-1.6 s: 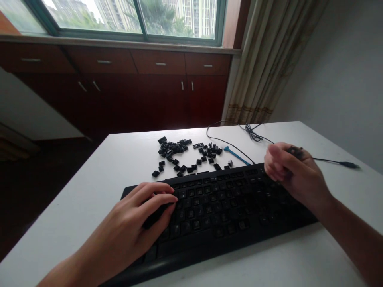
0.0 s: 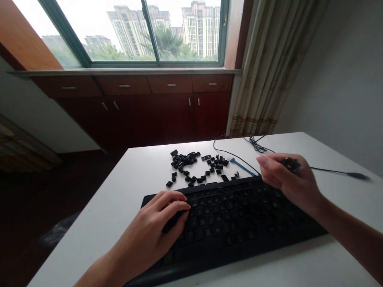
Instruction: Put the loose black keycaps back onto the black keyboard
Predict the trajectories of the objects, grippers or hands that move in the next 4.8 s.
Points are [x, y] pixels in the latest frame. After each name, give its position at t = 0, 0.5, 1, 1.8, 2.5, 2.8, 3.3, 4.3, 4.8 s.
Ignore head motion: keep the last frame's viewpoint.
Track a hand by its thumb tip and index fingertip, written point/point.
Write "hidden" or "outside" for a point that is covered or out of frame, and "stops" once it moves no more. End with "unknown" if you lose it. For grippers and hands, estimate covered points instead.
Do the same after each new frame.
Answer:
black-handled screwdriver: [290, 164] [241, 194] [240, 189] [244, 188] [276, 160] [278, 161] [301, 170] [317, 211] [315, 213]
small black keycap: hidden [223, 188] [221, 187] [224, 185] [261, 160] stops
left hand: [182, 214]/[191, 210] [182, 215]/[191, 210] [183, 216]/[191, 211] [184, 215]/[192, 210] [195, 181]/[199, 178] [203, 179]/[204, 178] [257, 186]/[254, 182] [280, 230]/[287, 228] [251, 249]/[264, 245]
right hand: [261, 159]/[281, 181] [230, 196]/[222, 191] [229, 192]/[221, 190] [237, 188]/[224, 187] [265, 161]/[264, 161] [267, 161]/[265, 160] [278, 170]/[271, 166] [299, 208]/[290, 204] [299, 208]/[288, 203]

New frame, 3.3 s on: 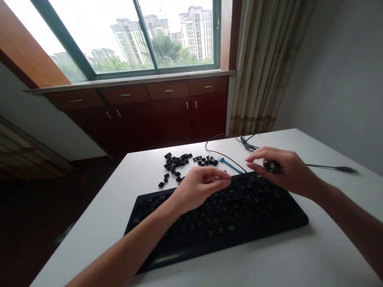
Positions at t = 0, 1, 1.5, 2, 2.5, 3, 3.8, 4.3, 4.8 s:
black-handled screwdriver: [272, 167] [293, 205] [292, 207] [316, 184] [297, 174] [231, 172] [182, 153] [182, 153] [189, 140]
left hand: [232, 184]/[232, 180] [254, 223]/[261, 221] [225, 241]/[237, 236] [176, 212]/[186, 205] [157, 187]/[162, 176] [162, 170]/[167, 164] [166, 163]/[172, 163] [168, 162]/[173, 161] [168, 163]/[170, 164]
right hand: [253, 168]/[248, 164] [277, 203]/[269, 199] [279, 203]/[267, 199] [290, 178]/[299, 192] [265, 165]/[283, 191] [213, 175]/[219, 180] [178, 159]/[178, 155] [178, 159]/[178, 155] [172, 146]/[176, 146]

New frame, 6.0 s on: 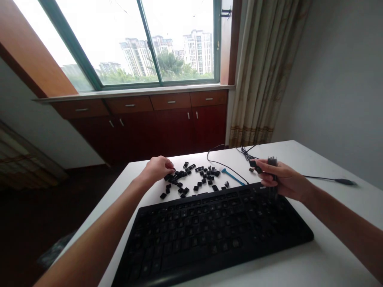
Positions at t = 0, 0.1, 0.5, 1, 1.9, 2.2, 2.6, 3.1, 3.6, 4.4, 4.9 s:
black-handled screwdriver: [272, 165] [282, 165] [296, 180] [316, 200] [326, 230] [327, 228] [326, 237] [334, 242] [329, 241] [177, 220] [176, 220]
small black keycap: [253, 163] [259, 168] [279, 181] [286, 184] stops
small black keycap: [258, 169] [264, 173] [276, 182] [291, 193] [293, 213] [299, 215] hidden hidden hidden [159, 221] [157, 221]
left hand: [173, 172]/[173, 170] [173, 171]/[173, 168] [177, 170]/[176, 169] [202, 180]/[201, 178] [222, 224]/[230, 219] [222, 224]/[229, 219] [221, 224]/[229, 219] [221, 225]/[229, 219] [189, 209]/[195, 200] [146, 196]/[151, 191] [145, 196]/[152, 191]
right hand: [258, 164]/[255, 167] [262, 169]/[260, 167] [283, 183]/[280, 182] [295, 202]/[289, 189] [303, 225]/[301, 220] [301, 225]/[302, 212] [305, 236]/[295, 219] [313, 234]/[299, 228] [301, 232]/[291, 223] [165, 225]/[161, 225] [166, 223]/[158, 224]

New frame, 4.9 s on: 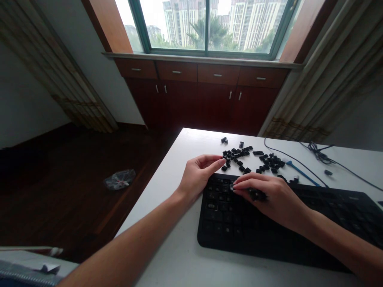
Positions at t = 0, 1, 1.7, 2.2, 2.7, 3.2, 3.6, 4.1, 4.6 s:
black-handled screwdriver: [258, 195] [258, 199] [281, 165] [273, 165] [256, 160] [257, 165] [257, 165] [265, 190] [267, 196]
small black keycap: hidden hidden hidden [215, 149] [220, 153] [231, 158] [236, 162] [241, 187] [242, 188]
small black keycap: hidden hidden hidden hidden hidden [222, 165] [216, 170] [211, 165] hidden
left hand: [226, 161]/[224, 158] [226, 161]/[224, 158] [222, 158]/[222, 156] [213, 151]/[213, 149] [217, 153]/[221, 151] [222, 158]/[228, 156] [223, 157]/[228, 159] [212, 168]/[218, 151] [214, 158]/[213, 148]
right hand: [243, 193]/[235, 191] [247, 195]/[234, 193] [252, 155]/[277, 186] [233, 156]/[250, 188] [233, 157]/[233, 148] [234, 164]/[230, 153] [237, 167]/[237, 163] [245, 193]/[245, 190] [253, 195]/[245, 194]

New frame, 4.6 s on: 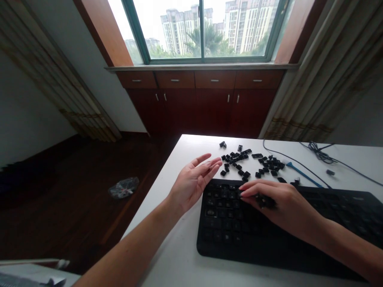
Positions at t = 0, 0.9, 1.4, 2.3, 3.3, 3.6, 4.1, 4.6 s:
black-handled screwdriver: [266, 201] [282, 185] [267, 177] [249, 186] [244, 190] [244, 191] [261, 152] [260, 140]
left hand: [211, 164]/[210, 154] [214, 164]/[215, 155] [215, 162]/[216, 156] [224, 186]/[221, 175] [219, 171]/[218, 175] [219, 171]/[218, 175] [215, 166]/[216, 170] [214, 165]/[215, 167]
right hand: [251, 200]/[243, 200] [250, 182]/[267, 198] [231, 172]/[251, 200] [233, 187]/[225, 183] [234, 190]/[228, 190] [235, 191]/[229, 192] [230, 145]/[251, 174] [235, 133]/[247, 154]

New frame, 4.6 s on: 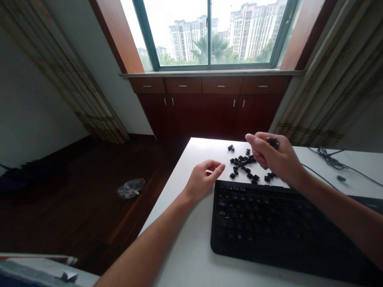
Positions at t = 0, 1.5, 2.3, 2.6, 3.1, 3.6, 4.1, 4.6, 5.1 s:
black-handled screwdriver: [273, 143] [308, 166] [335, 183] [333, 186] [332, 181] [326, 186] [317, 195] [315, 180] [304, 186]
small black keycap: hidden [248, 163] [263, 180] [266, 184] [249, 170] hidden hidden hidden hidden
small black keycap: hidden [280, 162] [295, 177] [298, 181] [292, 175] [285, 177] [280, 186] [283, 178] [279, 182]
left hand: [225, 167]/[226, 169] [247, 161]/[250, 161] [260, 175]/[269, 176] [263, 172]/[273, 182] [247, 159]/[254, 167] [274, 184]/[277, 187] [276, 186]/[282, 193] [242, 161]/[243, 159] [251, 175]/[251, 171]
right hand: [248, 137]/[260, 156] [285, 159]/[272, 160] [308, 180]/[286, 169] [307, 176]/[288, 176] [302, 176]/[286, 171] [294, 184]/[285, 179] [287, 194]/[275, 182] [285, 183]/[282, 177] [284, 187]/[278, 182]

